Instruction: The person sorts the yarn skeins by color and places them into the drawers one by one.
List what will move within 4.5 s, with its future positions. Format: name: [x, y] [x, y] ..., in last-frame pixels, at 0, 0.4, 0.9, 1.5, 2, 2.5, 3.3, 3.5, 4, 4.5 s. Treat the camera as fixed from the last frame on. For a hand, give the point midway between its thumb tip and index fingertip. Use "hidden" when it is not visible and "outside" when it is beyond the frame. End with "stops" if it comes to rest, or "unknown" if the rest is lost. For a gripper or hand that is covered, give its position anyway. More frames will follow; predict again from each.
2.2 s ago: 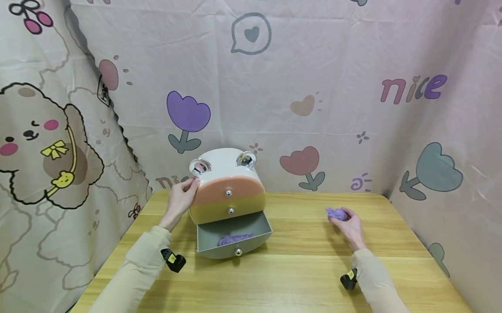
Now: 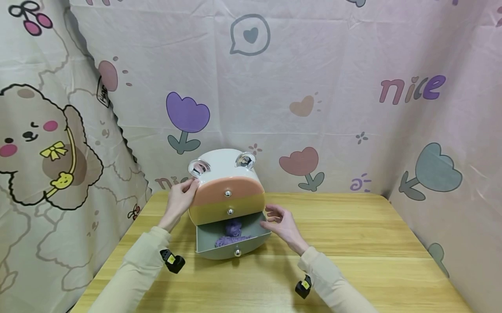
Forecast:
green drawer with silver knob: [233, 238] [233, 238] [233, 238] [233, 238] [233, 239] [233, 239] [233, 237] [232, 235] [231, 231] [230, 227]
right hand: [258, 217] [261, 218] [258, 235] [244, 252] [234, 259] [232, 259] [232, 255] [231, 251] [228, 243] [227, 236]

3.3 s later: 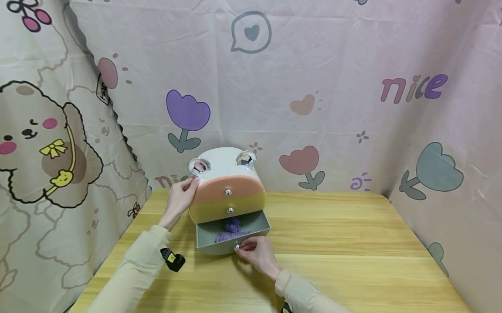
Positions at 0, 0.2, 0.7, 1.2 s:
green drawer with silver knob: [233, 236] [232, 234] [231, 230] [230, 226]
right hand: [232, 253] [231, 250] [229, 241] [227, 235]

